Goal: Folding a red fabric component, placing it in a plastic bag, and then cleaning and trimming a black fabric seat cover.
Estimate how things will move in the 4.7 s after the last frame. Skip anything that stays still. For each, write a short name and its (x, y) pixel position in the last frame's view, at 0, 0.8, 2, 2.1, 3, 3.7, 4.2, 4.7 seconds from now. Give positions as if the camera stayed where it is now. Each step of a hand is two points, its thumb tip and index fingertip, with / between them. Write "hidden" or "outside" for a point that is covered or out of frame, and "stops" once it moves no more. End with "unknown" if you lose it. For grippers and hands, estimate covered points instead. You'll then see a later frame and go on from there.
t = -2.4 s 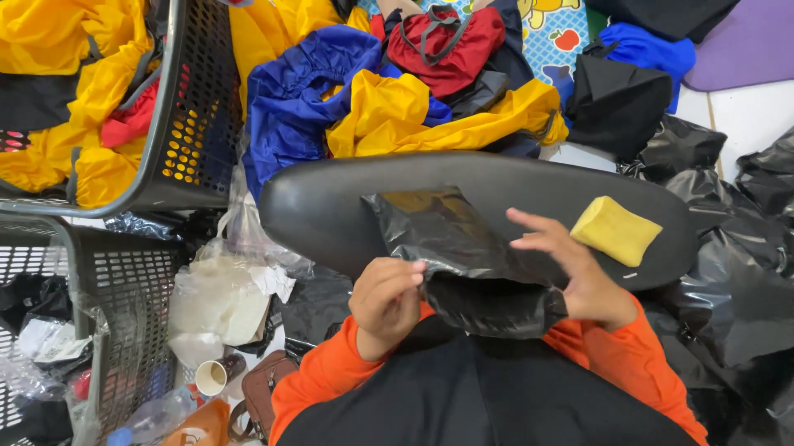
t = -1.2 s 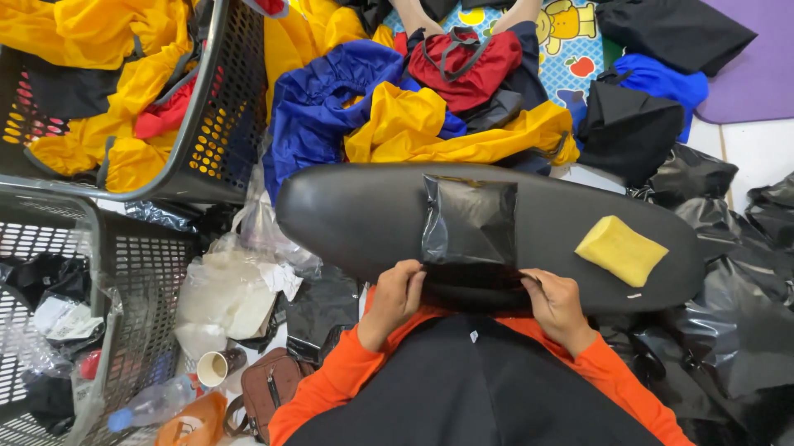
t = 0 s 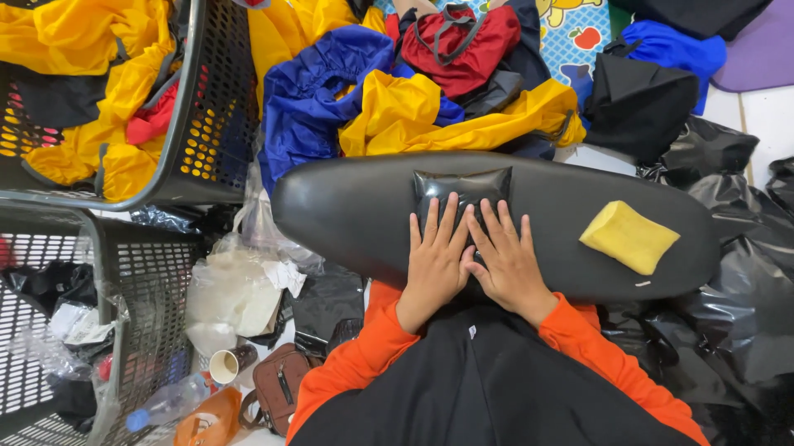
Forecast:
black plastic bag: (463, 204) (463, 207) (497, 226) (487, 229) (498, 213) (502, 236) (579, 213) hidden
left hand: (472, 246)/(473, 209) (473, 242)/(470, 206) (431, 250)/(389, 186) (448, 247)/(400, 185) (494, 251)/(494, 212) (482, 251)/(483, 224) (467, 249)/(467, 248) (494, 256)/(495, 256)
right hand: (466, 262)/(468, 216) (462, 261)/(468, 213) (572, 235)/(530, 213) (559, 230)/(514, 221) (485, 253)/(492, 209) (523, 239)/(541, 210) (623, 240)/(634, 241) outside

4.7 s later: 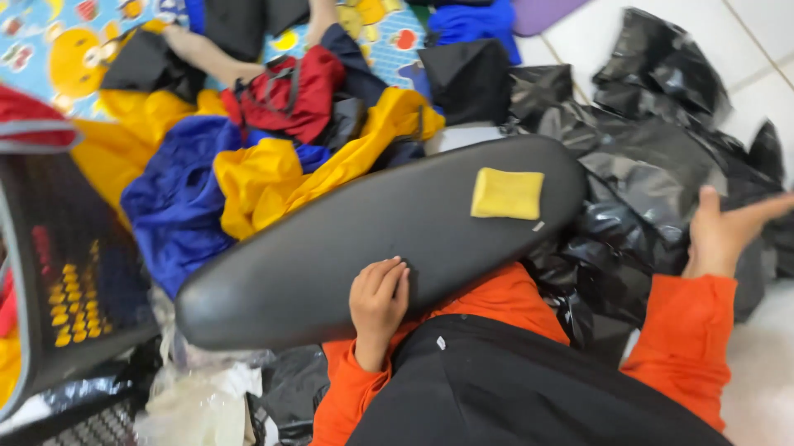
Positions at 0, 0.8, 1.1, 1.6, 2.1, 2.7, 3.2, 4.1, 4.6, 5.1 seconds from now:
yellow fabric seat cover: (304, 173) (304, 173) (269, 191) (283, 210) (319, 195) (322, 186) (298, 220) (308, 200) stops
black fabric seat cover: (466, 82) (466, 82) (466, 82) (466, 82) (466, 82) (426, 112) (321, 125) (325, 157) (301, 180) (378, 274)
right hand: (711, 188)/outside (249, 216)/(230, 187) (274, 193)/(260, 154) (280, 253)/(286, 249) (398, 160)/(392, 136) (433, 103)/(428, 97) (373, 249)/(375, 240) (348, 221)/(332, 199) (459, 108)/(463, 120) (562, 192)/(558, 148)

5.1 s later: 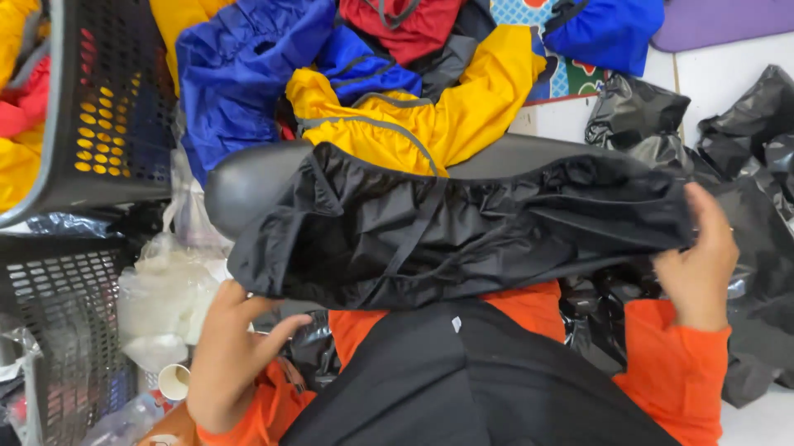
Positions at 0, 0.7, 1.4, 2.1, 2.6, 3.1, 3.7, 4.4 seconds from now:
yellow sponge: hidden hidden (537, 272) (729, 345) (698, 298) (780, 287) (666, 252) (590, 224)
yellow fabric seat cover: (422, 124) (422, 124) (422, 124) (422, 124) (432, 118) (416, 108) stops
black fabric seat cover: (453, 235) (454, 234) (461, 228) (489, 287) (507, 257) (526, 234) (451, 197) (469, 198)
left hand: (306, 316)/(295, 303) (449, 309)/(454, 277) (458, 301)/(473, 289) (389, 393)/(422, 351) (383, 139)/(394, 120) (429, 268)/(442, 217) (365, 259)/(365, 218) (433, 208)/(405, 175)
right hand: (666, 230)/(687, 185) (638, 246)/(640, 227) (508, 278)/(504, 235) (676, 335)/(678, 314) (659, 271)/(667, 271) (768, 243)/(791, 241) (697, 256)/(730, 232) (573, 322)/(574, 319)

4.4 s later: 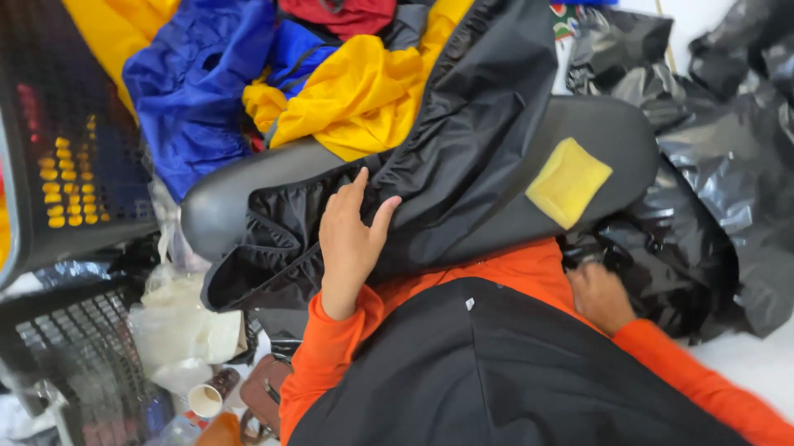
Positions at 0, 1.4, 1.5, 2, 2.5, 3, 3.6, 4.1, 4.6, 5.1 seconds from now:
black fabric seat cover: (428, 186) (403, 200) (401, 198) (442, 180) (427, 188) (437, 174) (434, 205) stops
black-handled scissors: hidden hidden (579, 275) (634, 236) (678, 173) (470, 83) (435, 132) (452, 125) (478, 140) (454, 149)
left hand: (397, 202)/(363, 172) (422, 258)/(426, 245) (411, 250)/(412, 238) (441, 213)/(421, 174) (511, 209)/(536, 193) (506, 235)/(511, 214) (382, 176)/(388, 149) (367, 160)/(379, 152) (360, 163)/(373, 158) (395, 164)/(377, 143)
right hand: (575, 282)/(576, 279) (559, 290)/(557, 257) (571, 291)/(562, 261) (632, 253)/(606, 244) (707, 223)/(686, 143) (511, 84)/(468, 54) (454, 148)/(428, 120) (454, 144)/(438, 113) (498, 150)/(460, 140) (463, 164)/(439, 153)

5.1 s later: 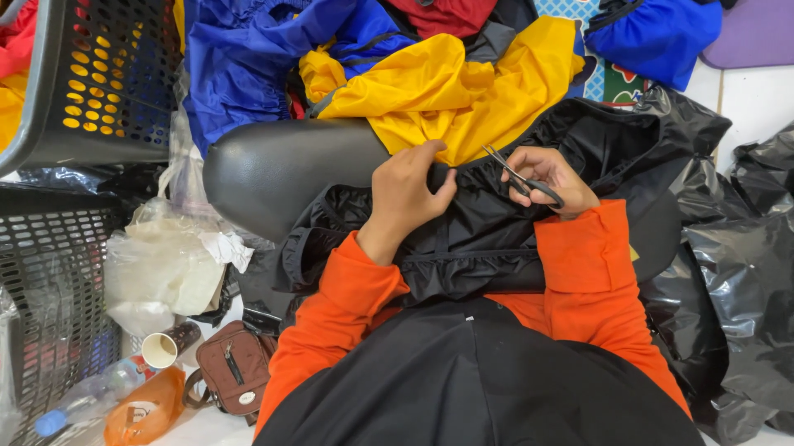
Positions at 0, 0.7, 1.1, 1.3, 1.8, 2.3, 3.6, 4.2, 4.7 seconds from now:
black fabric seat cover: (478, 225) (478, 229) (479, 229) (479, 229) (477, 229) (476, 228) (478, 244) stops
black-handled scissors: (521, 180) (520, 189) (525, 203) (520, 202) (498, 204) (527, 195) (506, 217) stops
left hand: (454, 175)/(444, 149) (438, 184)/(455, 166) (453, 198)/(458, 175) (457, 200)/(457, 181) (446, 173)/(443, 167) (444, 174)/(444, 181) (457, 205)/(456, 210) (458, 209)/(457, 213) (457, 213)/(456, 216)
right hand: (530, 198)/(501, 178) (527, 206)/(497, 189) (546, 221)/(509, 211) (532, 224)/(503, 200) (504, 226)/(490, 196) (537, 208)/(505, 197) (530, 232)/(495, 228) (532, 234)/(498, 231) (533, 237)/(499, 234)

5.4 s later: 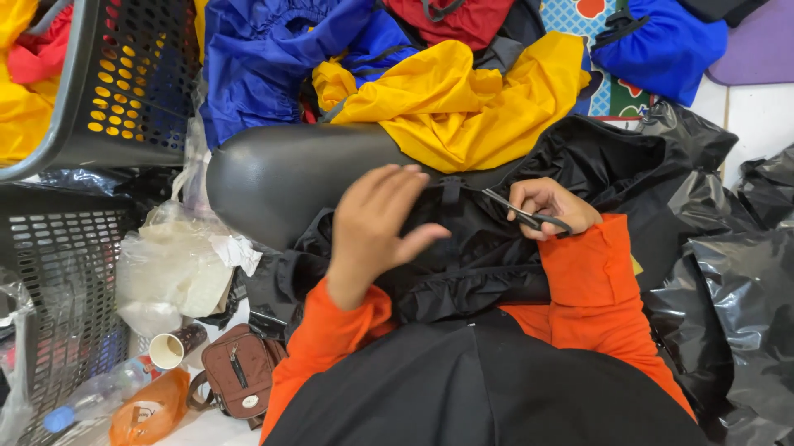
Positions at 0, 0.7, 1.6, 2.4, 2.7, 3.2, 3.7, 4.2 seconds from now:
black fabric seat cover: (484, 242) (465, 233) (461, 247) (475, 247) (479, 244) (470, 234) (520, 201) (490, 221)
black-handled scissors: (524, 214) (529, 193) (561, 165) (613, 157) (616, 152) (633, 148) (481, 267) (591, 202)
left hand: (449, 228)/(423, 176) (388, 185)/(380, 189) (343, 245)/(354, 219) (369, 229)/(344, 225) (374, 260)/(354, 235) (347, 213)/(350, 200) (438, 265)/(459, 263) (337, 241)/(352, 226)
right hand: (541, 235)/(508, 222) (540, 203)/(508, 184) (522, 180)/(536, 159) (580, 164)/(592, 146) (583, 158)/(599, 143) (608, 141)/(617, 137) (466, 271)/(463, 239) (539, 211)/(559, 192)

